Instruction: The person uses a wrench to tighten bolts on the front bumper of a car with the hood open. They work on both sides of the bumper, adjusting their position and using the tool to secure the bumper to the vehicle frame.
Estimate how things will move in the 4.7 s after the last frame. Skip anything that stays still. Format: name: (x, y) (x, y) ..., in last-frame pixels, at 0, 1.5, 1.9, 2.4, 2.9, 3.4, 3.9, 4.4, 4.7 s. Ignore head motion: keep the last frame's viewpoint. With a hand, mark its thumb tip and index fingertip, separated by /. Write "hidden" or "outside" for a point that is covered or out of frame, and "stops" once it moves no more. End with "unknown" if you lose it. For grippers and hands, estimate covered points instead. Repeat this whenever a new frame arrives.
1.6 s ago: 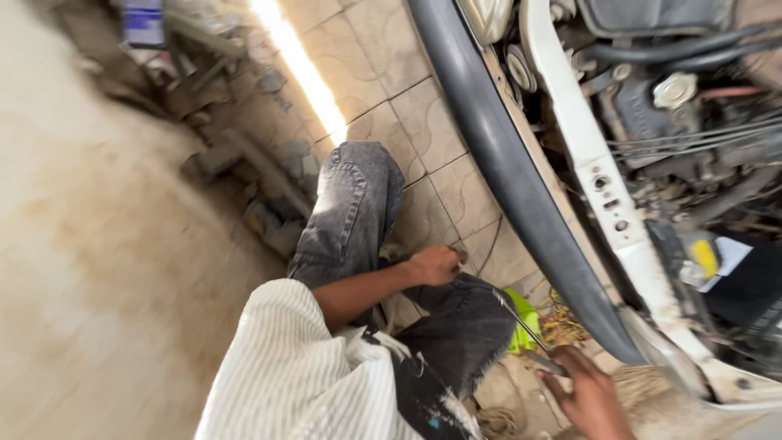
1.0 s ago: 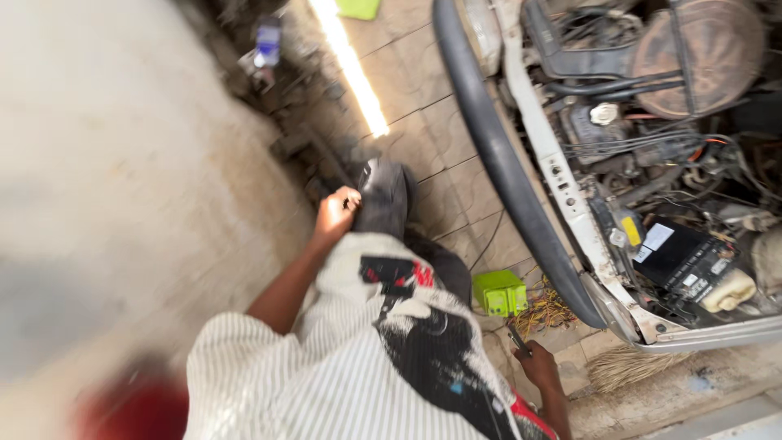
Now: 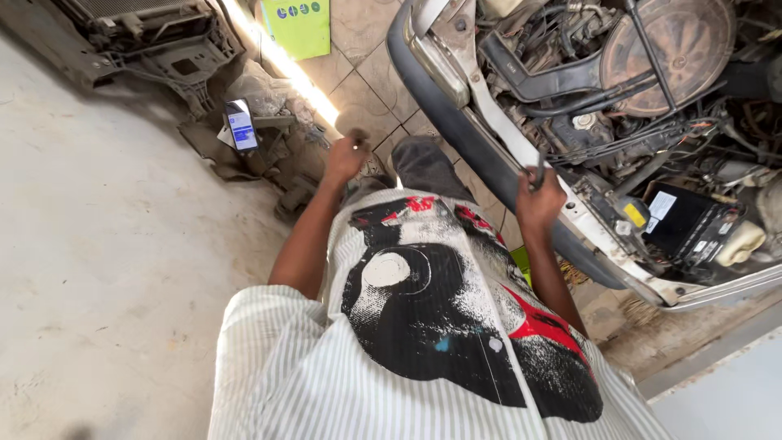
T-handle socket wrench with dark grip: (539, 171) (530, 106) (525, 99) (540, 91) (539, 71) (500, 60) (509, 81) (522, 95) (508, 84)
left hand: (371, 143)/(367, 133) (537, 61)/(526, 68) (531, 49)/(525, 42) (523, 95)/(523, 74) (525, 90)/(506, 84) (513, 96)/(514, 86) (485, 108)/(529, 84) (508, 78)/(529, 91) (506, 74)/(517, 104)
right hand: (524, 175)/(531, 171) (526, 106)/(536, 90) (526, 84)/(530, 95) (569, 63)/(554, 78) outside/(585, 28) outside (525, 103)/(527, 61) (521, 87)/(530, 105) (511, 106)/(504, 86)

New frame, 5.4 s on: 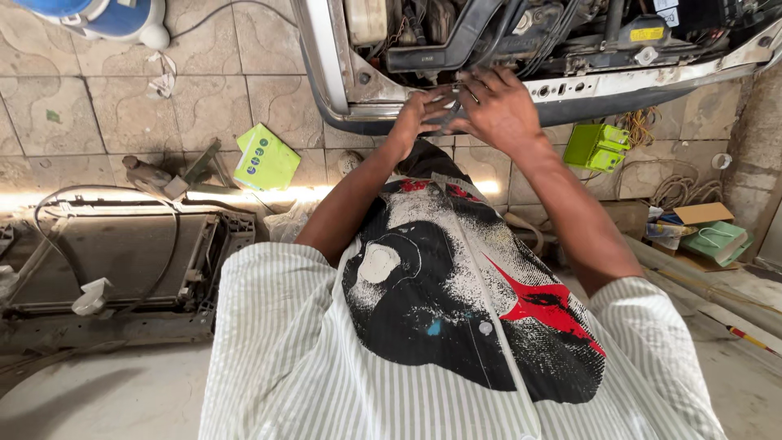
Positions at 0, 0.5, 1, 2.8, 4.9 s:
T-handle socket wrench with dark grip: (450, 105) (440, 103) (424, 100) (395, 231) (395, 237)
left hand: (424, 83)/(455, 84) (428, 102)/(443, 83) (429, 116)/(432, 107) (396, 235)/(397, 223) (397, 240)/(398, 228)
right hand: (443, 126)/(457, 87) (467, 84)/(477, 40) (411, 108)/(449, 86) unknown

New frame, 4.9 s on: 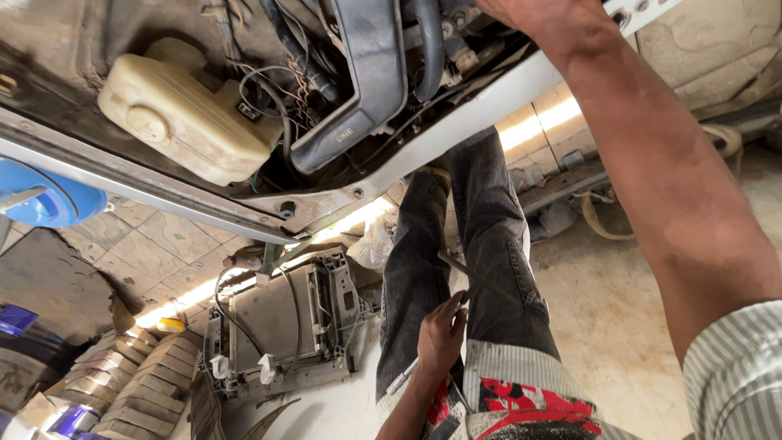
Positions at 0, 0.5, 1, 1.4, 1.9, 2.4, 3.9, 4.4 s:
T-handle socket wrench with dark grip: (461, 306) (463, 309) (464, 309) (490, 307) (564, 274) (523, 179) (501, 172) (538, 148)
left hand: (465, 309)/(461, 290) (468, 308)/(464, 288) (470, 309)/(467, 295) (486, 308)/(481, 304) (507, 185)/(488, 156) (516, 102)/(503, 74) (473, 105)/(478, 67) (496, 87)/(490, 59)

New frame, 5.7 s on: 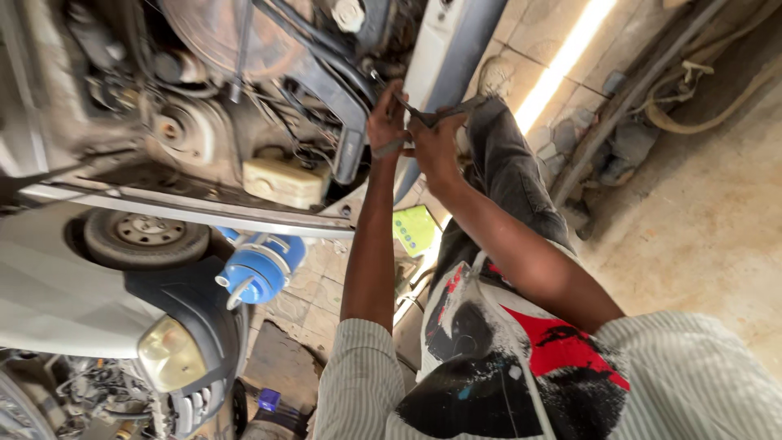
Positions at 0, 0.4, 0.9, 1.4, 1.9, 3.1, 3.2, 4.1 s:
T-handle socket wrench with dark grip: (415, 115) (398, 109) (410, 119) (404, 98) (439, 99) (414, 91) (422, 92) (427, 97)
left hand: (407, 90)/(398, 71) (392, 96)/(398, 75) (403, 87)/(404, 79) (400, 77)/(405, 72) (427, 63)/(426, 55) (413, 55)/(416, 53) (414, 54)/(415, 53) (420, 61)/(415, 58)
right hand: (410, 122)/(435, 110) (411, 151)/(385, 142) (421, 131)/(450, 119) (425, 145)/(409, 118) (447, 113)/(454, 111) (413, 112)/(433, 93) (443, 104)/(448, 119) (450, 107)/(470, 75)

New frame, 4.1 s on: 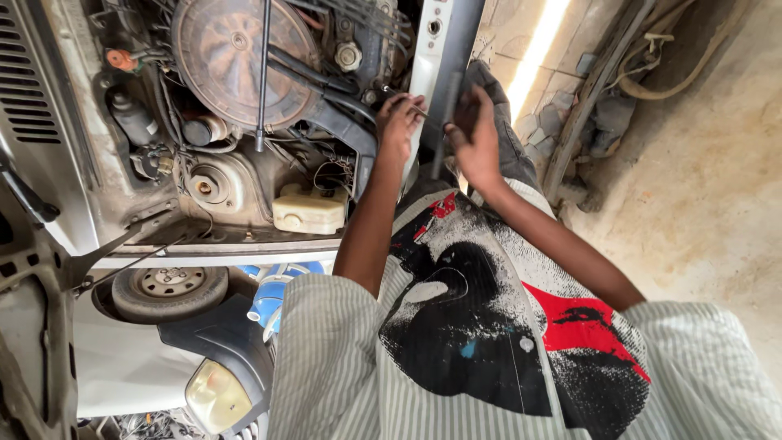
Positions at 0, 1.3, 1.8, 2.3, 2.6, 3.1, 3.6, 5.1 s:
T-handle socket wrench with dark grip: (428, 119) (442, 74) (443, 69) (431, 67) (431, 72) (430, 30) (432, 29) (436, 70)
left hand: (415, 88)/(409, 84) (437, 43)/(430, 24) (439, 39)/(431, 20) (430, 43)/(424, 22) (428, 41)/(421, 23) outside outside (438, 37)/(442, 28)
right hand: (452, 126)/(465, 96) (449, 87)/(456, 78) (451, 80)/(458, 72) (437, 83)/(446, 76) (434, 83)/(443, 76) (461, 63)/(454, 25) (462, 51)/(492, 29) (473, 103)/(464, 76)

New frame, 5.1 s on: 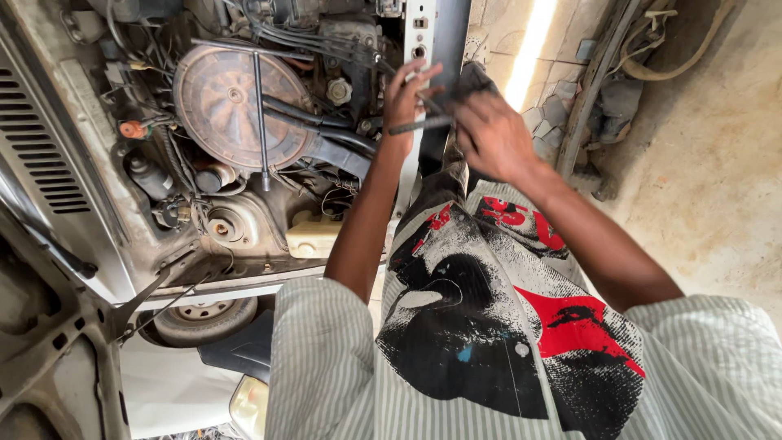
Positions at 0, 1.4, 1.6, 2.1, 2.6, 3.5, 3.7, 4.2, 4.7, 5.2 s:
T-handle socket wrench with dark grip: (424, 100) (370, 73) (369, 77) (372, 78) (380, 74) (405, 112) (428, 137) (436, 158) (426, 157) (417, 154)
left hand: (423, 68)/(426, 56) (351, 55)/(372, 62) (360, 55)/(370, 55) (360, 51)/(368, 47) (372, 61)/(380, 57) (390, 89)/(399, 94) (436, 125)/(442, 125) (440, 142)/(444, 136) (425, 137)/(429, 129) (412, 130)/(415, 121)
right hand: (463, 130)/(451, 107) (390, 102)/(382, 79) (397, 100)/(380, 76) (404, 75)/(402, 107) (387, 96)/(386, 70) (430, 155)/(420, 139) (466, 178)/(463, 164) (463, 184)/(453, 173) (448, 183)/(443, 170) (441, 168)/(434, 151)

